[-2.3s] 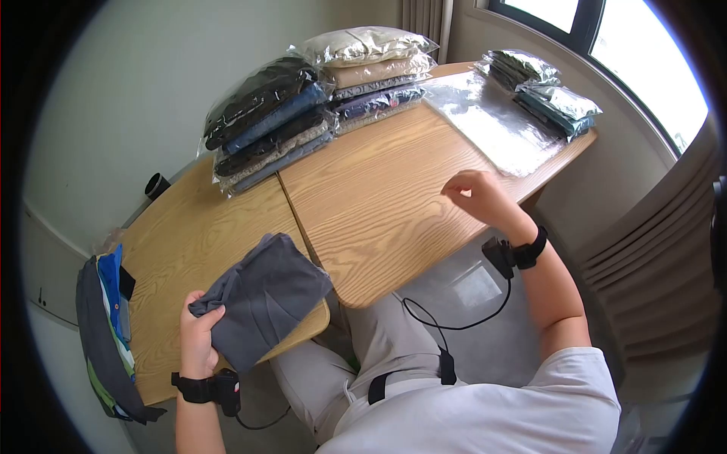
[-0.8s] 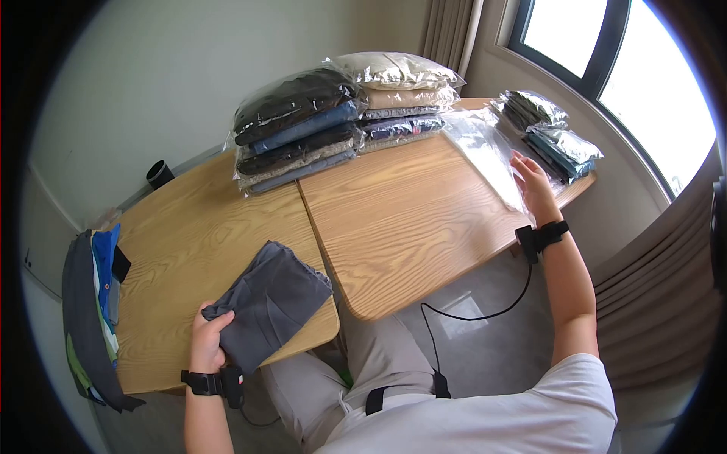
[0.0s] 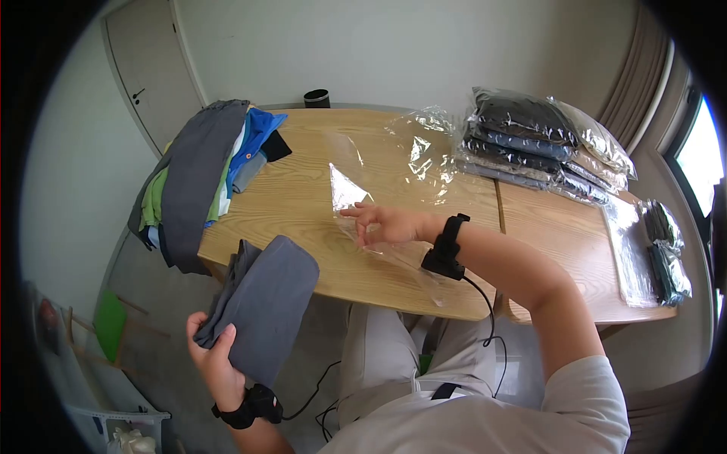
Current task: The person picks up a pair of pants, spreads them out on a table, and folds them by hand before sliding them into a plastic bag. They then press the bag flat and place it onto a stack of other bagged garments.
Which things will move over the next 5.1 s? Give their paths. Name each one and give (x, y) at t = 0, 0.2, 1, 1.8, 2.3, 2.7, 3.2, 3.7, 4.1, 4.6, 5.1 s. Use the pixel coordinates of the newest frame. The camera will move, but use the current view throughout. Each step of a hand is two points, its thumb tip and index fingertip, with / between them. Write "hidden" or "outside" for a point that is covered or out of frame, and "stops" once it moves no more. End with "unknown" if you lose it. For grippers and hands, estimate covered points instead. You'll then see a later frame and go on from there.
folded dark grey pants: (261, 306) (246, 312) (476, 294) (471, 318) (451, 250) (528, 244) (512, 269) (469, 308) (463, 293) (437, 226) (424, 242)
clear plastic bag: (398, 193) (379, 194) (444, 215) (444, 215) (444, 215) (410, 225) (411, 230) (422, 214) (424, 226) (435, 219) (427, 232)
left hand: (228, 328)/(208, 313) (212, 340)/(192, 328) (450, 347)/(459, 338) (445, 268)/(446, 233) (428, 266)/(424, 244) (405, 306)/(412, 280) (385, 287)/(400, 252) (397, 292)/(421, 246) (423, 315)/(450, 262) (441, 320)/(473, 284) (423, 316)/(454, 275)
right hand: (362, 245)/(364, 245) (338, 236)/(346, 241) (479, 297)/(497, 261) (489, 317)/(468, 287) (464, 255)/(460, 223) (547, 252)/(544, 215) (537, 284)/(528, 241) (490, 293)/(461, 279) (474, 277)/(456, 262) (450, 247)/(451, 216) (449, 219)/(452, 215)

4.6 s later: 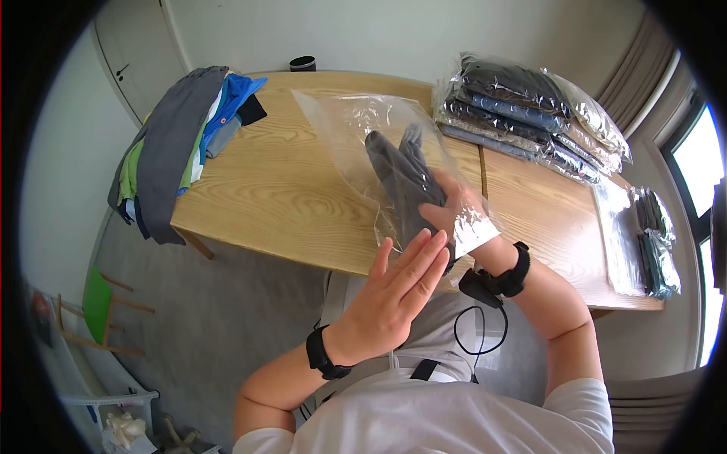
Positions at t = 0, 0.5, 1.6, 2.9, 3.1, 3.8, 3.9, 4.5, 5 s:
folded dark grey pants: (409, 187) (396, 205) (411, 210) (402, 216) (405, 213) (379, 198) (376, 193) (345, 185) (342, 181)
clear plastic bag: (386, 168) (382, 186) (396, 193) (388, 209) (395, 208) (377, 199) (375, 196) (350, 201) (349, 191)
left hand: (408, 290)/(444, 251) (390, 285)/(423, 241) (392, 288)/(419, 251) (347, 298)/(343, 286) (408, 332)/(406, 307) (413, 319)/(419, 281) stops
right hand: (422, 210)/(425, 177) (423, 180)/(428, 177) (440, 245)/(442, 213) (410, 268)/(391, 226) (416, 257)/(394, 220) (394, 245)/(359, 228) (391, 226)/(352, 214) (364, 215)/(332, 205) (354, 162)/(378, 142)

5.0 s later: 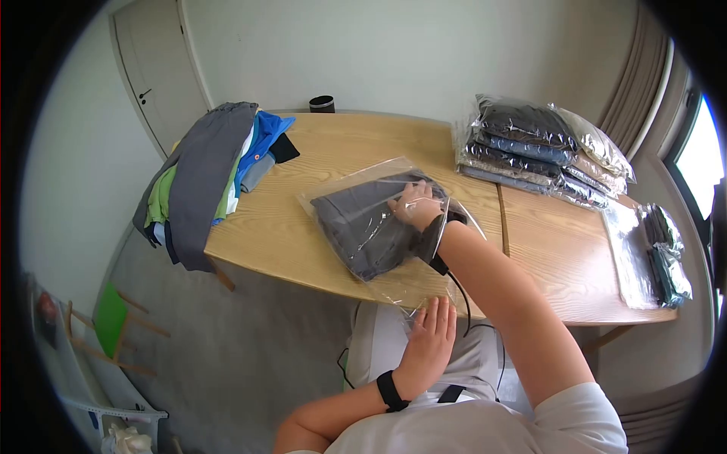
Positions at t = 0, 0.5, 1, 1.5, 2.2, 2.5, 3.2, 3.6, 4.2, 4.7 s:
folded dark grey pants: (377, 220) (374, 218) (381, 222) (371, 210) (369, 211) (386, 227) (386, 227) (396, 231) (392, 236) (389, 241)
clear plastic bag: (386, 229) (383, 226) (390, 242) (385, 237) (384, 238) (399, 270) (399, 270) (402, 269) (399, 257) (394, 245)
left hand: (446, 344)/(449, 308) (445, 340)/(448, 311) (451, 338)/(460, 309) (451, 337)/(461, 307) (445, 344)/(457, 315) (363, 371)/(373, 350) (312, 312)/(309, 286) (334, 311)/(349, 294) (318, 274)/(329, 287) (317, 262)/(323, 276)
right hand: (387, 203)/(407, 184) (380, 219)/(397, 196) (415, 262)/(401, 225) (399, 246)/(389, 209) (390, 257)/(391, 217) (491, 309)/(477, 307) (497, 297)/(493, 284) (480, 292)/(460, 270) (481, 261)/(475, 270) (462, 240)/(466, 264)

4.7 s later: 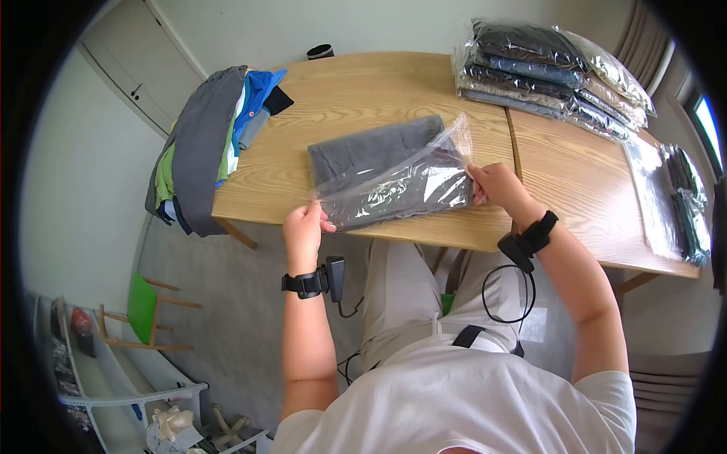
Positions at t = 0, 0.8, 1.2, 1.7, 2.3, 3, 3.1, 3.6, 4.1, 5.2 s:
folded dark grey pants: (389, 173) (388, 172) (381, 170) (374, 172) (369, 170) (368, 172) (367, 170) (367, 172) (376, 169) (398, 202)
clear plastic bag: (391, 175) (388, 173) (381, 174) (372, 173) (368, 172) (366, 173) (366, 172) (366, 173) (375, 171) (398, 205)
left hand: (316, 203)/(324, 217) (310, 208)/(321, 219) (308, 208)/(320, 219) (308, 208)/(321, 219) (358, 193)/(354, 168) (365, 203)/(351, 172) unknown
right hand: (468, 166)/(474, 192) (480, 161)/(486, 164) (401, 173)/(414, 140) (416, 169)/(410, 129) (380, 188)/(385, 160) (392, 183)/(384, 164) (392, 182)/(384, 166) (391, 188)/(384, 169) (445, 167)/(461, 163) (432, 214)/(435, 185)

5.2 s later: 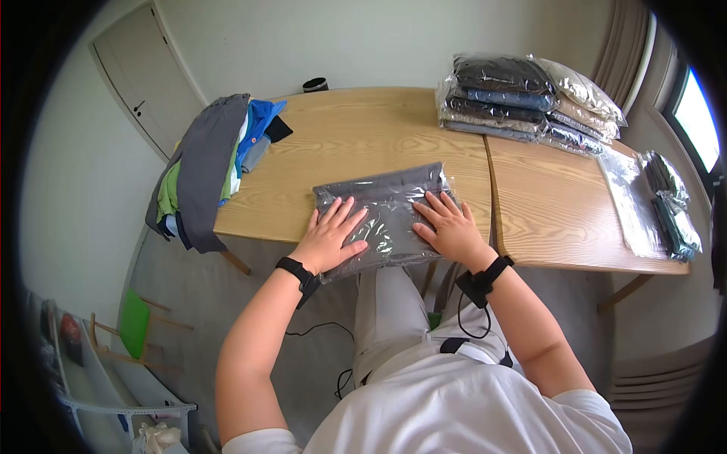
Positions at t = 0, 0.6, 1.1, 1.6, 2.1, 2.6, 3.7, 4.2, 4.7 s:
folded dark grey pants: (386, 220) (384, 219) (390, 218) (387, 215) (388, 214) (389, 213) (390, 217) (402, 206) (420, 216)
clear plastic bag: (386, 220) (384, 219) (390, 218) (387, 215) (388, 214) (389, 213) (390, 217) (402, 206) (420, 216)
right hand: (417, 229)/(419, 205) (416, 228)/(418, 204) (396, 233)/(400, 208) (393, 229)/(399, 199) (394, 229)/(399, 199) (393, 228)/(400, 199) (464, 262)/(458, 225) (506, 182)/(498, 188) (452, 276)/(448, 283)

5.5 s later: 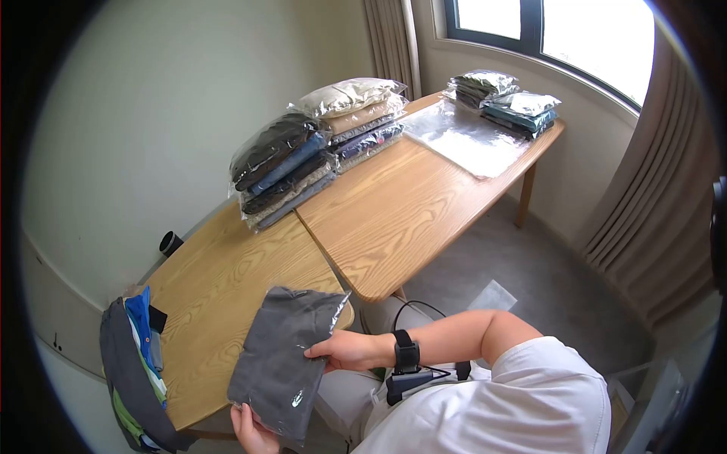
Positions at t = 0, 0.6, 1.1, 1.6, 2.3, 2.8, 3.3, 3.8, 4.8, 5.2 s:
folded dark grey pants: (284, 358) (459, 174) (534, 87) (524, 99) (505, 108) stops
clear plastic bag: (284, 358) (459, 174) (534, 87) (524, 99) (505, 108) stops
grey elastic-waist pants: (125, 375) (125, 375) (125, 375) (125, 375) (125, 375) (125, 375) (128, 380) (123, 365) (230, 374) (198, 431)
left hand: (244, 405)/(242, 390) (333, 306)/(328, 295) (377, 270)/(367, 260) (381, 262)/(371, 254) (374, 279)/(365, 259) (194, 362)/(182, 356) (166, 420)/(164, 421) (155, 352)/(147, 335) (182, 401)/(175, 403) (157, 448)/(144, 440)
right hand: (305, 352)/(291, 343) (476, 160)/(464, 148) (552, 73)/(547, 75) (540, 100)/(551, 97) (476, 189)/(472, 189) (415, 232)/(411, 230) (418, 228)/(416, 229) (374, 279)/(368, 284) (282, 361)/(263, 343) outside

